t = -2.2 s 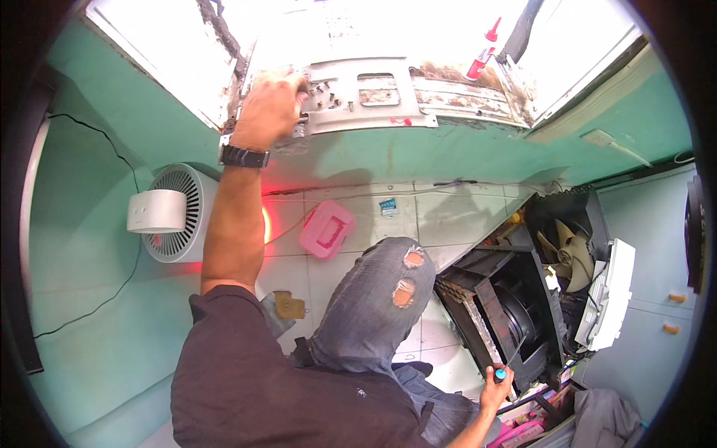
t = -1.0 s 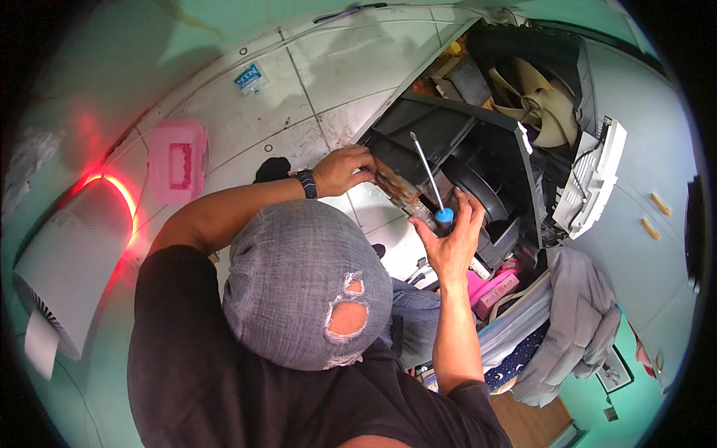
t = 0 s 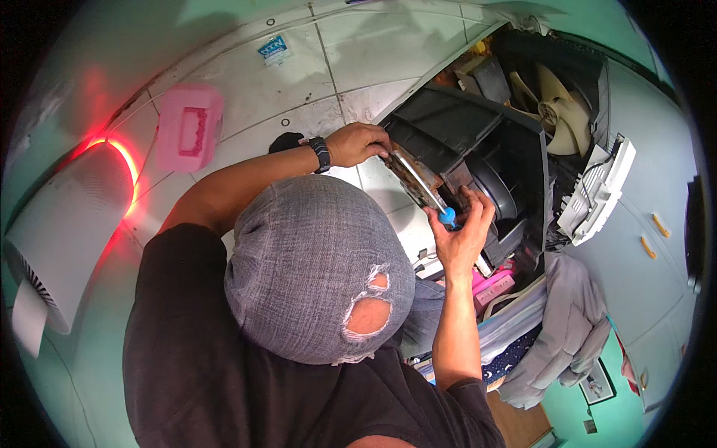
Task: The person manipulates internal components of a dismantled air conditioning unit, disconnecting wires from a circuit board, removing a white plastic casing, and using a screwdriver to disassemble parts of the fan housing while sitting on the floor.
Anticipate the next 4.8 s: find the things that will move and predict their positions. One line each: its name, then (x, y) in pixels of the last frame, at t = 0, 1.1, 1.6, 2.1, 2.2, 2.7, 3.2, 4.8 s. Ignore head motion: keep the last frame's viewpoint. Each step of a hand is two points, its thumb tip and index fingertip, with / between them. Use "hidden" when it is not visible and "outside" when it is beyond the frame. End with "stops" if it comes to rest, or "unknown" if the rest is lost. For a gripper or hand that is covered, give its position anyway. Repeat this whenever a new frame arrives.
left hand: (384, 154)/(385, 149) (401, 132)/(405, 130) (377, 136)/(377, 131) (374, 134)/(375, 129) (375, 133)/(375, 129) (403, 149)/(411, 144) (409, 153)/(417, 147) (419, 160)/(418, 153)

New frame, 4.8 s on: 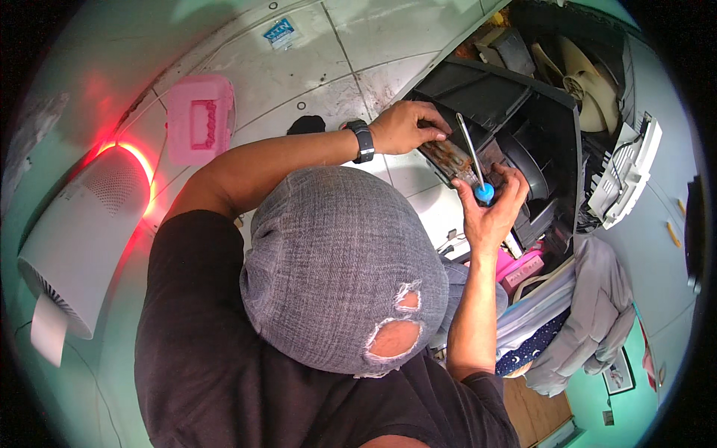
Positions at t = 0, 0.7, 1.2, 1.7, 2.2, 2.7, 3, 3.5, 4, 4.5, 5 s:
blue and black handled screwdriver: (478, 178) (478, 176) (474, 182) (444, 42) (385, 53) (386, 58) (387, 57) (390, 58) (385, 63) (380, 68) (371, 67)
left hand: (446, 139)/(444, 131) (441, 135)/(438, 127) (429, 130)/(428, 108) (437, 114)/(436, 109) (430, 113)/(432, 115) (429, 115)/(430, 114) (430, 114)/(431, 113) (429, 117)/(431, 111) (431, 117)/(428, 109) (429, 119)/(430, 114) (428, 122)/(427, 116)
right hand: (455, 181)/(500, 167) (455, 182)/(500, 169) (478, 210)/(503, 181) (406, 10)/outside (336, 38)/(326, 4) (336, 36)/(326, 5) (338, 33)/(327, 3) (344, 33)/(330, 1) (343, 40)/(322, 8) (336, 71)/(316, 34) (339, 45)/(328, 9)

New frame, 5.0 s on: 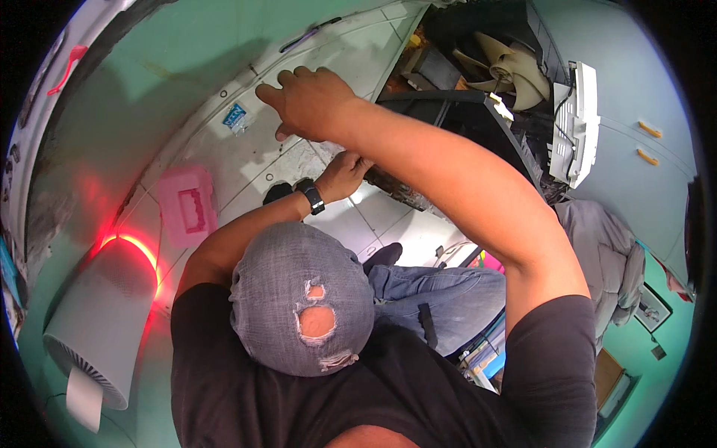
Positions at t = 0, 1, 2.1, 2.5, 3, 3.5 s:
blue and black handled screwdriver: (313, 132) (300, 135) (570, 312) (442, 266) stops
left hand: (375, 161)/(374, 155) (371, 170)/(379, 160) (217, 121)/(224, 108) (411, 136)/(410, 105) (437, 209)/(462, 182) (504, 229)/(528, 216)
right hand: (283, 122)/(266, 92) (280, 144)/(248, 128) (579, 319)/(594, 316) (435, 266)/(439, 263) (390, 249)/(385, 247) (484, 241)/(481, 242)

